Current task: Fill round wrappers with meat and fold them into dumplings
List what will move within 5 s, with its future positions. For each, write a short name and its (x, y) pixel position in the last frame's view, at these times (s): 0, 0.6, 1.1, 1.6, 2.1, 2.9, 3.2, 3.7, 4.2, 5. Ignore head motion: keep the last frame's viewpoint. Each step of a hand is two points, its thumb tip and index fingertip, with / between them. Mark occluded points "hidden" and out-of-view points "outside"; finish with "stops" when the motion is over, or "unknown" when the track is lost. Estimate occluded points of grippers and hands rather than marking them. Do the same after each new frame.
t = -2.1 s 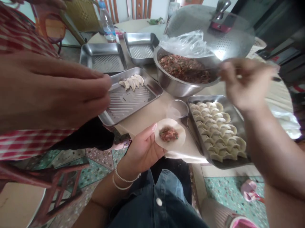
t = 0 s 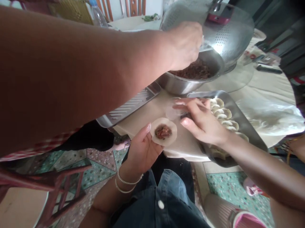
round wrapper made into a dumpling: (163, 132) (166, 133) (163, 126) (169, 135) (172, 138) (175, 142) (178, 143) (175, 151) (174, 130) (171, 130)
left hand: (152, 123)/(165, 115) (150, 121)/(172, 118) (146, 119)/(173, 117) (148, 121)/(175, 120) (151, 123)/(178, 122) (158, 128)/(182, 127) (163, 137)/(181, 131) (169, 142)/(188, 136) (160, 132)/(177, 119) (178, 146)/(169, 120)
right hand: (181, 124)/(174, 107) (177, 119)/(175, 109) (169, 180)/(159, 143) (181, 189)/(172, 163) (194, 190)/(188, 170) (185, 153)/(181, 154) (182, 146)/(183, 147) (182, 151)/(181, 147) (181, 134)/(183, 134) (178, 131)/(180, 129)

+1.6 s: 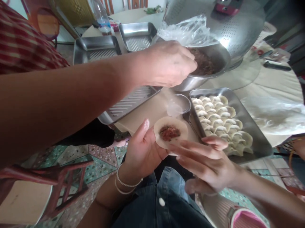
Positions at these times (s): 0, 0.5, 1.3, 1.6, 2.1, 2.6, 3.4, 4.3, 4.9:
round wrapper made into a dumpling: (171, 132) (174, 136) (177, 140) (180, 141) (177, 149) (176, 127) (173, 128) (170, 133) (169, 131)
left hand: (149, 118)/(178, 117) (153, 120)/(180, 119) (160, 125)/(184, 125) (165, 134)/(184, 128) (171, 140)/(191, 134) (162, 129)/(179, 116) (180, 144)/(171, 118) (179, 140)/(177, 118) (172, 131)/(172, 125)
right hand: (182, 188)/(174, 161) (196, 189)/(190, 168) (187, 151)/(183, 153) (184, 144)/(186, 145) (184, 149)/(183, 145) (184, 131)/(185, 132) (180, 129)/(182, 127) (176, 131)/(174, 128) (166, 148)/(184, 115)

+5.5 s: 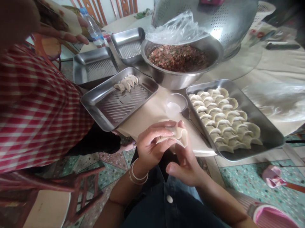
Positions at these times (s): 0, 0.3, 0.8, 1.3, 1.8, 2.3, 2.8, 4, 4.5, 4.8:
round wrapper made into a dumpling: (175, 135) (169, 135) (165, 127) (168, 133) (168, 135) (170, 143) (161, 131) (149, 87) (146, 86) (144, 86)
left hand: (172, 139)/(173, 135) (171, 137)/(166, 124) (161, 122)/(166, 123) (162, 130)/(167, 118) (161, 121)/(174, 120) (157, 126)/(180, 128) (139, 119)/(157, 115) (132, 127)/(146, 124) (136, 127)/(145, 126) (133, 127)/(142, 126)
right hand: (165, 172)/(177, 125) (165, 169)/(171, 129) (158, 160)/(174, 121) (176, 134)/(174, 126) (173, 137)/(174, 128) (181, 150)/(171, 148) (168, 134)/(160, 130) (131, 84)/(131, 80) unknown

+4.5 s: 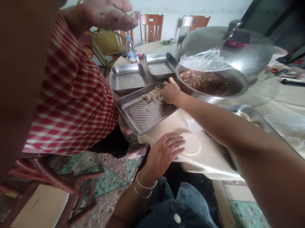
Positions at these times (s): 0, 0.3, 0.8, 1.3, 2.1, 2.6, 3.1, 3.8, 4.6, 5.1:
round dumpling wrapper: (191, 144) (191, 144) (191, 144) (188, 142) (207, 130) (200, 139) (212, 154) (224, 163) (182, 136) (176, 133)
long metal spoon: hidden hidden hidden hidden hidden hidden (191, 81) (204, 80) (217, 79) (223, 76)
left hand: (166, 134)/(176, 135) (163, 134)/(173, 135) (170, 129)/(175, 126) (171, 132)/(175, 129) (191, 151)/(201, 148) (186, 130)/(197, 130) (203, 142)/(211, 139) (197, 125)/(209, 120) (175, 130)/(178, 123) (167, 128)/(171, 120)

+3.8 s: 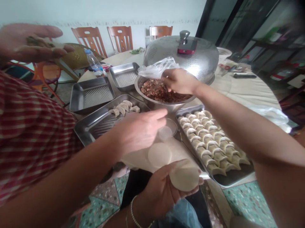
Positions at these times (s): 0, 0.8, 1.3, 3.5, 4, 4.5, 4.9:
round dumpling wrapper: (184, 175) (151, 150) (145, 148) (181, 161) (172, 161) (172, 163) (164, 162)
long metal spoon: (158, 92) (171, 89) (175, 85) hidden hidden (203, 89) (184, 87)
left hand: (158, 138)/(170, 130) (142, 146)/(147, 137) (133, 146)/(138, 135) (168, 150)/(186, 148) (158, 147)/(177, 145) (159, 152)/(178, 150) (152, 152)/(167, 148)
right hand: (162, 80)/(163, 84) (175, 76)/(175, 85) (179, 72)/(178, 80) unknown

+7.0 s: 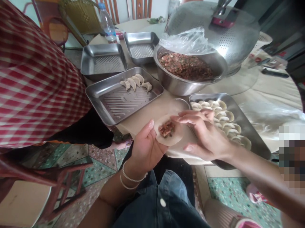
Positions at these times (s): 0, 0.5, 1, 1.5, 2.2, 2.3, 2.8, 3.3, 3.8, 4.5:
round dumpling wrapper: (168, 130) (161, 130) (167, 137) (168, 131) (170, 134) (173, 136) (178, 144) (181, 145) (179, 136) (185, 114)
left hand: (154, 120)/(172, 115) (148, 121)/(167, 116) (152, 121)/(176, 120) (149, 119)/(175, 114) (152, 121)/(177, 117) (155, 123)/(180, 120) (161, 126)/(188, 128) (163, 124)/(191, 127) (163, 114)/(193, 122) (158, 112)/(182, 108)
right hand: (184, 150)/(178, 123) (175, 121)/(176, 110) (178, 175)/(165, 134) (183, 187)/(172, 154) (181, 158)/(178, 137) (179, 170)/(175, 149) (204, 170)/(200, 164) (192, 155)/(188, 157) (188, 136)/(188, 129) (194, 113)/(194, 108)

